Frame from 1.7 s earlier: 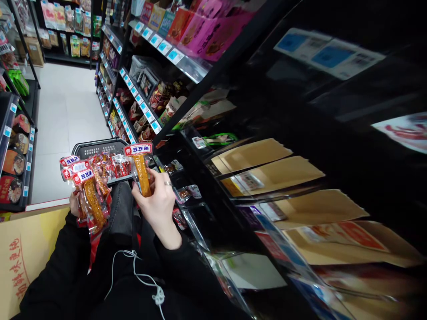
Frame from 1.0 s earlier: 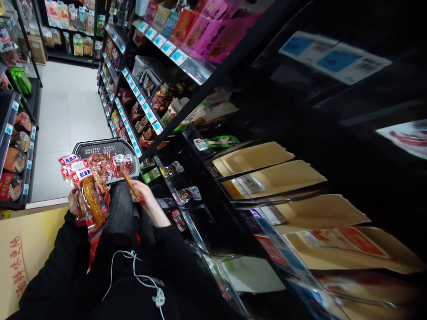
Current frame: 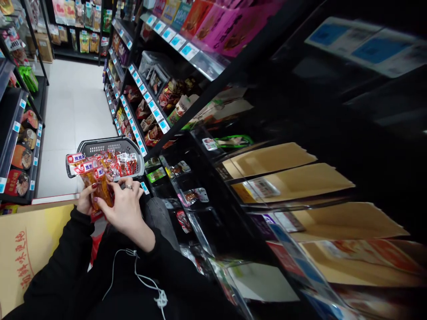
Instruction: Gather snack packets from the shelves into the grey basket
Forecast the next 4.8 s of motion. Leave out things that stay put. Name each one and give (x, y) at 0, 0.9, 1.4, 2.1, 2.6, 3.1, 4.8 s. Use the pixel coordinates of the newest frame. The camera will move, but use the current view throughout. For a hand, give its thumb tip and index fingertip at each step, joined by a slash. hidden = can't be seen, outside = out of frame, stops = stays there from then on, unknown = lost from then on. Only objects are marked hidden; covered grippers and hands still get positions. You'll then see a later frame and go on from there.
bunch of red-edged tofu snack packets: (87, 178) (94, 188) (94, 187) (93, 187) (95, 183) (95, 186) (97, 186)
orange tofu snack packet: (103, 189) (148, 192) (146, 198) (119, 165) hidden hidden hidden
orange tofu snack packet: hidden hidden hidden hidden (109, 183) (132, 174) (138, 184)
right hand: (97, 199)/(108, 185) (149, 175)/(142, 181) (155, 183)/(141, 190) (123, 165)/(122, 164) (108, 187)/(113, 187) (138, 171)/(139, 183) (139, 174)/(140, 182)

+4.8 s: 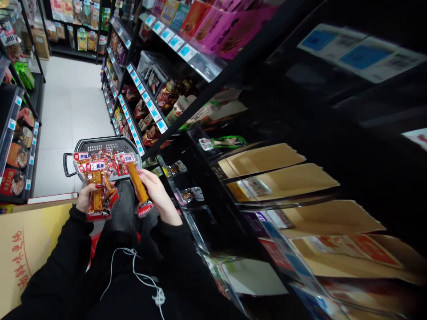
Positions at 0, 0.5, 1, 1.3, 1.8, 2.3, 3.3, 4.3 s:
orange tofu snack packet: (137, 183) (121, 163) hidden hidden hidden hidden hidden hidden
orange tofu snack packet: hidden hidden (109, 183) (122, 171) (160, 176) (132, 181) hidden hidden
orange tofu snack packet: hidden hidden hidden hidden hidden hidden (105, 184) (140, 182)
left hand: (100, 185)/(108, 170) (101, 187)/(110, 172) (102, 190)/(107, 174) (98, 189)/(106, 169) (95, 188)/(103, 167) (93, 186)/(102, 174) (102, 174)/(104, 175) (98, 173)/(104, 174)
right hand: (138, 173)/(139, 181) (124, 157)/(125, 161) (109, 191)/(111, 185) (122, 178)/(124, 179) (158, 183)/(152, 183) (134, 185)/(135, 185) (101, 198)/(106, 185) (144, 175)/(131, 176)

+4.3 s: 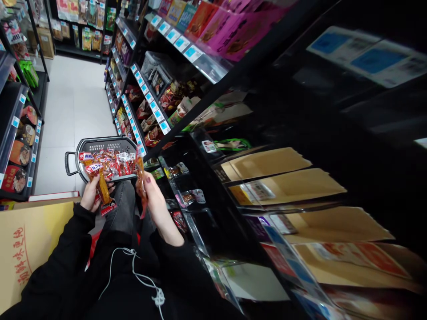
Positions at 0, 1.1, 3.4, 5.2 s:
bunch of red-edged tofu snack packets: (95, 177) (88, 171) (105, 178) hidden
left hand: (100, 173)/(106, 173) (102, 173)/(107, 171) (119, 187)/(115, 183) unknown
right hand: (146, 175)/(133, 176) (104, 195)/(106, 184) (123, 172)/(123, 171) (121, 150)/(122, 150)

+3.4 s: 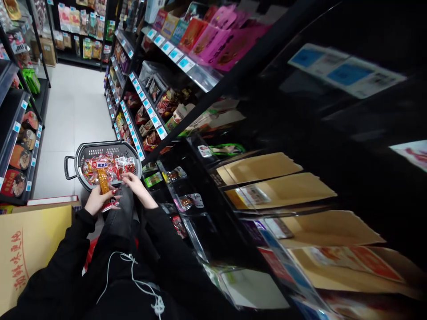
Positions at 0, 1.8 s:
right hand: (121, 175)/(121, 174) (119, 154)/(120, 154)

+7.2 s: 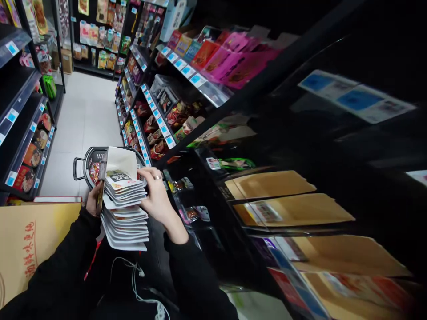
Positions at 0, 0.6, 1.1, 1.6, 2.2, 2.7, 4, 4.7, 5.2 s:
black and white display box of seaweed packets: (121, 197) (125, 187) (126, 186) (126, 186) (122, 182) stops
white seaweed snack packet: hidden hidden hidden hidden (123, 187) (124, 187) (185, 179) (186, 178) (163, 181)
left hand: (103, 183)/(114, 180) (108, 184)/(119, 184) stops
right hand: (135, 191)/(133, 171) (125, 183)/(125, 163) (125, 168)/(130, 146) (133, 167)/(135, 147) (126, 175)/(126, 157) (131, 179)/(135, 177) (169, 152)/(176, 154) (169, 146)/(164, 152) (172, 173)/(174, 174)

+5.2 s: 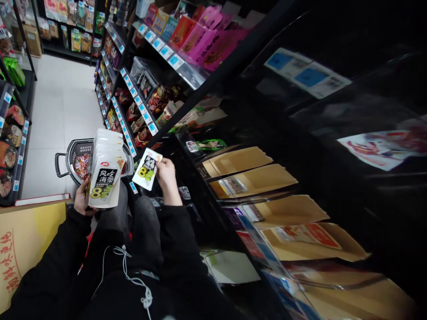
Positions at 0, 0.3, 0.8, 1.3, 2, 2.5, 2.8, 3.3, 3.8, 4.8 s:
black and white display box of seaweed packets: (105, 172) (99, 170) (103, 173) (103, 171) (103, 172) (101, 172) (99, 173) (96, 174) (94, 168) (93, 167)
white seaweed snack packet: (105, 180) (98, 179) (103, 181) (104, 179) (167, 164) hidden hidden hidden hidden hidden
white seaweed snack packet: hidden hidden hidden hidden (103, 179) (102, 179) (101, 179) (99, 180) (97, 174) (164, 162)

